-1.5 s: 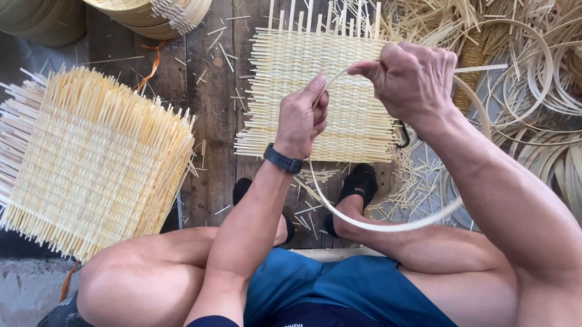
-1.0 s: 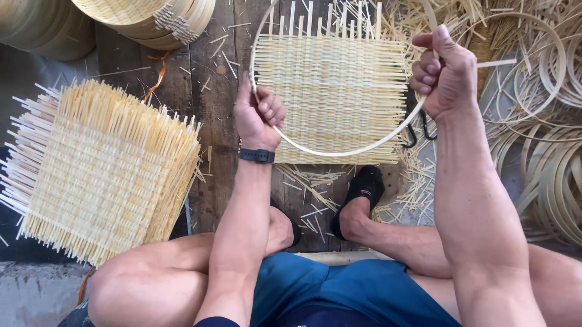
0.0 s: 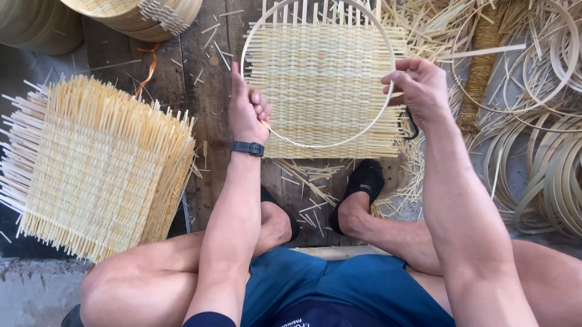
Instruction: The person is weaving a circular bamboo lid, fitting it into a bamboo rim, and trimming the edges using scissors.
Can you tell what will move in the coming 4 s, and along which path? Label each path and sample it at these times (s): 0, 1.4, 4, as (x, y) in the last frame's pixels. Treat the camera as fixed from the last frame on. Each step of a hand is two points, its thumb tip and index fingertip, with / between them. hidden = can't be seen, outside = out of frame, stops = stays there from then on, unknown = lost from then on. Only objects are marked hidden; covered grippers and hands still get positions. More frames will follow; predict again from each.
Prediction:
thin bamboo hoop: (318, 72) (318, 97) (328, 101)
woven bamboo mat: (324, 91) (324, 91) (331, 64)
left hand: (227, 76)/(240, 63) (263, 109)/(256, 100) unknown
right hand: (394, 68)/(393, 64) (375, 94)/(380, 92) (294, 159)/(301, 127)

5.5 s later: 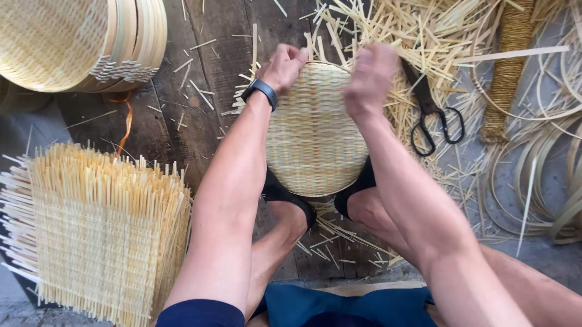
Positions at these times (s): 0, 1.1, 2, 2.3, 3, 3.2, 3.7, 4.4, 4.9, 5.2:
thin bamboo hoop: (316, 129) (313, 113) (317, 129) (321, 121) (316, 122) (316, 126) (317, 128) (321, 131) (321, 136) (324, 136)
woven bamboo mat: (316, 127) (313, 113) (315, 115) (321, 121) (316, 122) (316, 126) (317, 128) (321, 131) (321, 136) (324, 136)
round dark wooden mold: hidden hidden (316, 93) (319, 119) (316, 120) (315, 125) (315, 128) (321, 131) (321, 136) (324, 136)
large black scissors: (426, 104) (426, 104) (426, 104) (426, 104) (440, 128) (418, 127) (424, 128) (378, 93) (373, 89) (391, 96)
left hand: (306, 50)/(293, 55) (229, 96)/(233, 115) (192, 115)/(215, 105) (239, 112)/(259, 111) (346, 123)/(314, 91) (345, 124)/(312, 93) (348, 138)/(312, 95) (343, 147)/(303, 97) (335, 163)/(318, 101) (334, 169)/(333, 103)
right hand: (358, 51)/(355, 55) (410, 105)/(425, 90) (438, 101)/(412, 99) (411, 116)/(392, 115) (422, 161)/(430, 155) (393, 155)/(393, 165) (413, 146)/(436, 148) (399, 100)/(418, 95) (398, 101)/(414, 90) (408, 113)/(426, 103)

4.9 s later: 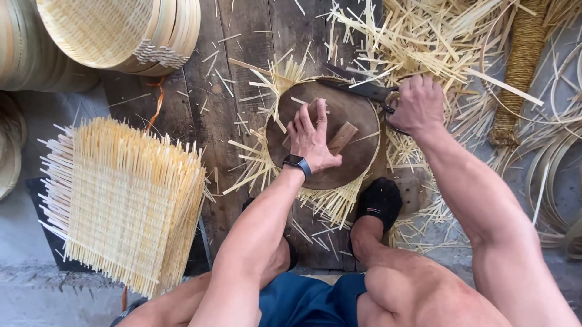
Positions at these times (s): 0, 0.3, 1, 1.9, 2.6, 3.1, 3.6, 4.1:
thin bamboo hoop: (323, 134) (325, 133) (323, 135) (318, 135) (324, 140) (323, 141) (322, 143) (317, 146)
woven bamboo mat: (323, 134) (325, 133) (323, 135) (318, 135) (324, 140) (323, 141) (322, 143) (317, 146)
round dark wooden mold: (323, 134) (325, 133) (323, 135) (317, 135) (323, 139) (322, 140) (321, 143) (316, 146)
large black scissors: (375, 93) (390, 98) (410, 101) (395, 101) (384, 109) (397, 102) (388, 106) (387, 107)
left hand: (336, 161)/(320, 99) (334, 166)/(333, 102) (330, 170)/(340, 102) (344, 124)/(287, 111) (353, 139)/(303, 109) (355, 137)/(302, 112) (352, 157)/(319, 111) (340, 167)/(327, 117)
right hand: (401, 106)/(416, 96) (410, 117)/(428, 108) (426, 119)/(447, 113) (415, 108)/(429, 112) (402, 129)/(421, 117) (412, 124)/(436, 110) (415, 114)/(424, 112) (406, 117)/(420, 113)

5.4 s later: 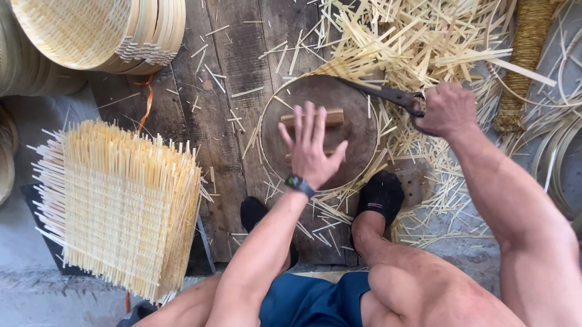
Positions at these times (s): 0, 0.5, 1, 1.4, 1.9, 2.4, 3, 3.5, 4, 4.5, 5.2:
thin bamboo hoop: (318, 134) (317, 137) (317, 139) (319, 142) (316, 141) (314, 140) (315, 143) (322, 136) (324, 121) (325, 113) (354, 63)
round dark wooden mold: (318, 134) (317, 137) (317, 139) (319, 142) (316, 142) (314, 142) (315, 143) (322, 136) (323, 121) (324, 113) (358, 76)
large black scissors: (396, 96) (392, 100) (401, 80) (376, 97) (449, 76) stops
left hand: (345, 145)/(333, 114) (355, 143)/(355, 132) (349, 154)/(351, 145) (342, 174)/(346, 167) (337, 97)/(336, 77) (356, 101)/(348, 95) (277, 109)/(272, 105) (264, 145)/(264, 150) (271, 151)/(278, 151) (296, 161)/(299, 158) (314, 89)/(312, 62)
right hand: (415, 107)/(436, 106) (417, 112)/(432, 108) (431, 104)/(443, 105) (406, 105)/(420, 101) (437, 114)/(472, 93) (365, 136)/(372, 138) (361, 157)/(372, 160) (366, 156)/(375, 159) (372, 147)/(373, 144) (363, 148)/(362, 152) (333, 107)/(332, 89)

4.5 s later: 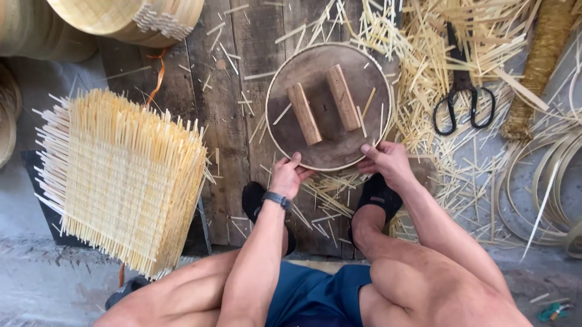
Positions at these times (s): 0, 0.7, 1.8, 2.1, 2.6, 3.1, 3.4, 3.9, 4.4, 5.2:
thin bamboo hoop: (330, 106) (370, 55) (262, 52) (291, 90) (334, 100) (304, 29) outside outside outside outside
woven bamboo mat: hidden (370, 49) (262, 52) (291, 90) (335, 96) (304, 29) outside outside outside outside
round dark wooden mold: (330, 106) (372, 69) (363, 128) (367, 120) (403, 123) (345, 115) (346, 107) stops
woven bamboo mat: (120, 182) (120, 182) (120, 182) (120, 182) (120, 182) (120, 182) (120, 182) (120, 182) (119, 177) (100, 166)
left hand: (298, 152)/(301, 150) (331, 74)/(329, 49) (186, 28)/(200, 45) (220, 47)/(215, 85) (375, 128)/(361, 97) (270, 110)/(282, 96) (127, 3)/outside (137, 7)/outside (164, 212)/(120, 184) (89, 222)/(89, 205)
right hand: (366, 144)/(365, 148) (345, 96)/(345, 79) (373, 157)/(367, 144) (373, 162)/(362, 154) (375, 169)/(379, 171) (375, 169)/(376, 168) (377, 168)/(379, 169) (377, 168)/(380, 170) (378, 168)/(381, 172) (379, 168)/(379, 165)

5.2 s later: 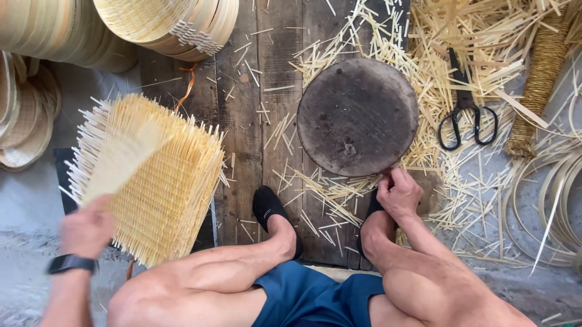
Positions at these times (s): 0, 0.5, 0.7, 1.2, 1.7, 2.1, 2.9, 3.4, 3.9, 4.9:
woven bamboo mat: (127, 159) (368, 110) (366, 108) (368, 108) (357, 111) (364, 111) stops
thin bamboo hoop: hidden hidden hidden hidden hidden outside (375, 91) (357, 92) (359, 111) (366, 112)
left hand: (109, 212)/(110, 196) (325, 181)/(343, 159) (346, 175)/(353, 152) (300, 113)/(295, 109) (294, 116)/(279, 104) (313, 61)/(316, 59) (281, 65)/(290, 79) (290, 77)/(286, 78) (300, 105)/(296, 103) (305, 108)/(300, 105)
right hand: (388, 175)/(388, 172) (483, 123)/(448, 118) (427, 127)/(427, 120) (433, 125)/(432, 117) (555, 137)/(571, 131) (572, 132)/(560, 135) (494, 39)/(468, 68) (429, 97)/(434, 86) (422, 114)/(428, 106) (427, 119)/(431, 115)

